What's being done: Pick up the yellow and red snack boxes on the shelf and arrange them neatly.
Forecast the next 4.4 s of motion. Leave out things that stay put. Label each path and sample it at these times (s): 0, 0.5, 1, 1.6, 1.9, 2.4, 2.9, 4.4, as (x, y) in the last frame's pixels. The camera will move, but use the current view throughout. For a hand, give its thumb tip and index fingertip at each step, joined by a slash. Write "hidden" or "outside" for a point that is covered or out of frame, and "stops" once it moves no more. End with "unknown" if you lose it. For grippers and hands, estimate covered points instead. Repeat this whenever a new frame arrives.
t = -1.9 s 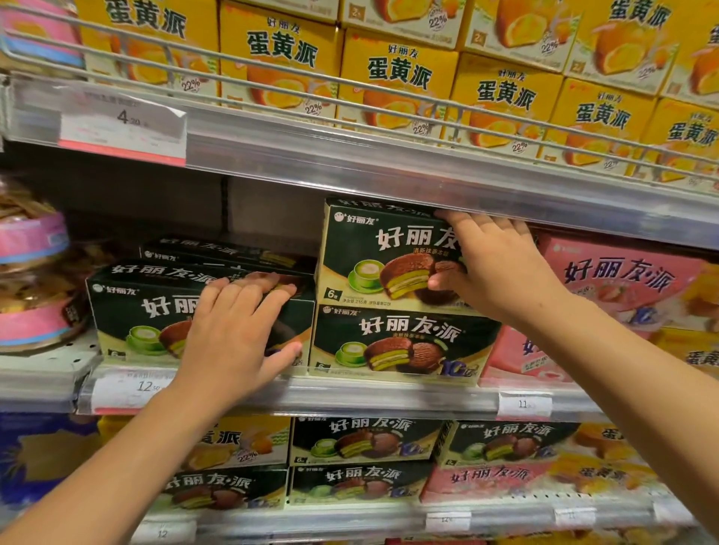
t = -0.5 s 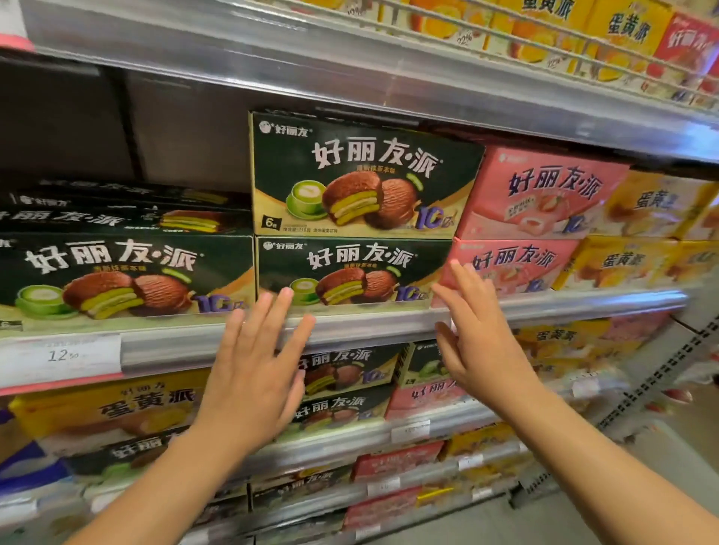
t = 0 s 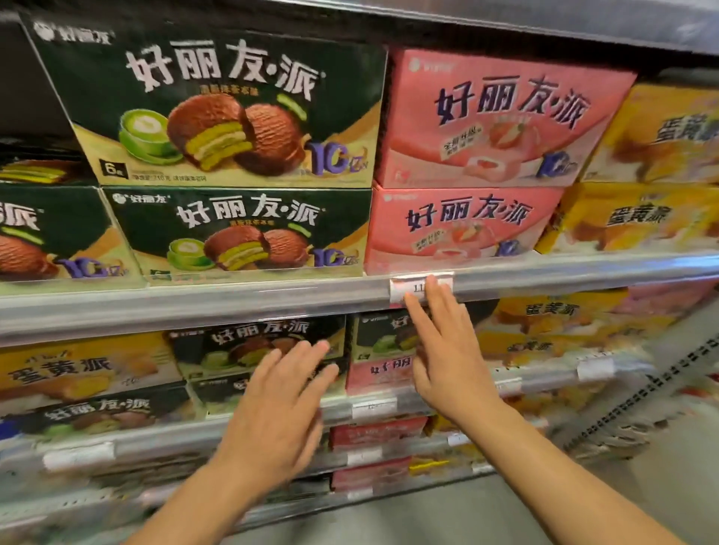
green matcha pie box: (407, 331) (407, 331) (413, 339) (394, 406) (296, 444) outside outside outside
yellow egg-yolk pie box: (79, 371) (79, 371) (79, 371) (79, 371) (79, 371) (79, 371) (79, 371) outside
left hand: (319, 417)/(328, 366) (389, 346)/(371, 313) (406, 355)/(369, 314) (366, 423)/(338, 377) (212, 468)/(188, 416) outside outside outside
right hand: (419, 358)/(409, 292) (492, 343)/(490, 280) (488, 340)/(490, 278) (456, 374)/(462, 344) (361, 407)/(361, 394) (90, 533)/(135, 509) (49, 427)/(62, 390) outside

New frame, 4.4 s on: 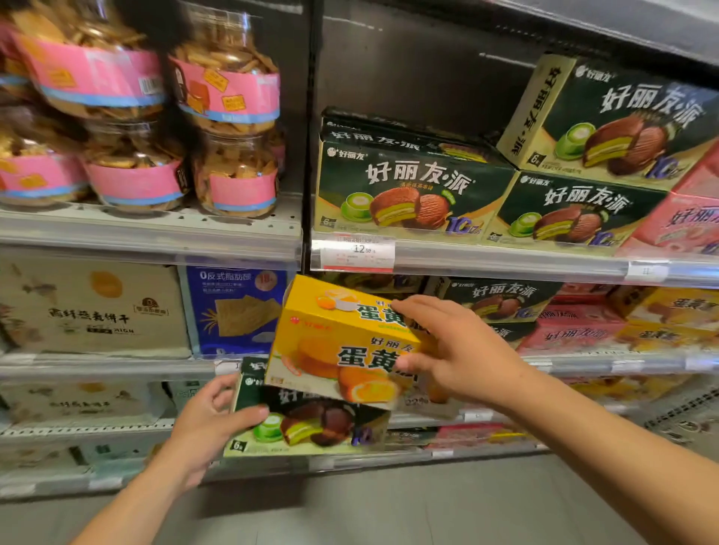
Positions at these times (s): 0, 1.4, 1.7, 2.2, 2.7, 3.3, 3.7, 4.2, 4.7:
green matcha pie box: (309, 416) (367, 297) (364, 297) (359, 312) stops
yellow egg-yolk pie box: (357, 348) (416, 455) (408, 458) (462, 442) (671, 489) outside outside outside outside
left hand: (271, 422)/(254, 379) (330, 292)/(305, 276) (328, 296)/(296, 270) (390, 347)/(409, 364) (606, 454)/(602, 403) outside outside outside outside
right hand: (391, 362)/(385, 297) (454, 466)/(437, 378) (443, 467)/(428, 379) (494, 458)/(480, 386) (714, 517)/(693, 441) outside outside outside outside

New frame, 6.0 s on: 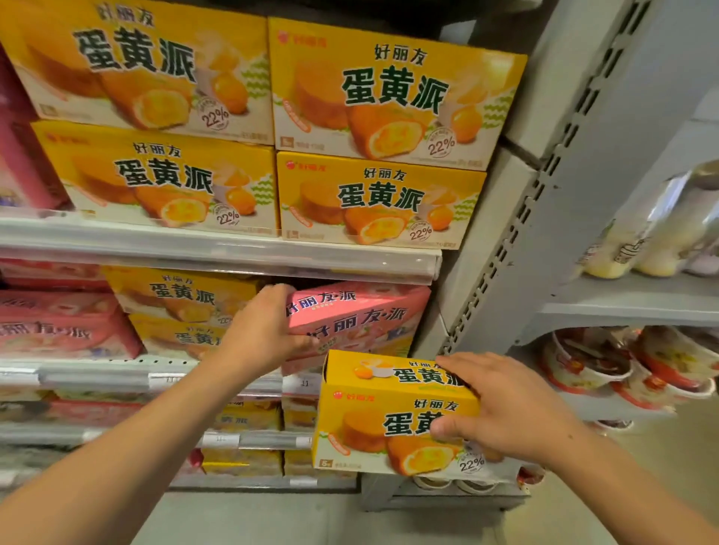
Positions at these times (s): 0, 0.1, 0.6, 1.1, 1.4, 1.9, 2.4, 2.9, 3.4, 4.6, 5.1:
yellow egg-yolk pie box: (410, 417) (400, 422) (375, 395) (356, 317) (366, 301) (363, 299) (366, 306) (366, 306) (366, 306) hidden hidden
pink strawberry pie box: (351, 321) (344, 329) (262, 418) (248, 418) (239, 420) (248, 415) (234, 412) (26, 423) outside (14, 284) (6, 286)
left hand: (320, 344)/(298, 297) (312, 356)/(291, 309) (228, 444)/(221, 383) (195, 448)/(191, 393) (187, 452)/(181, 396) (200, 447)/(191, 393) (193, 442)/(187, 386) outside outside outside outside
right hand: (431, 431)/(424, 363) (423, 437)/(416, 365) (344, 441)/(377, 348) (350, 342)/(369, 293) (361, 314)/(389, 304) (351, 303)/(377, 291) (257, 397)/(257, 344) (61, 429)/(61, 376) outside (36, 277)/(42, 284) (33, 276)/(20, 286)

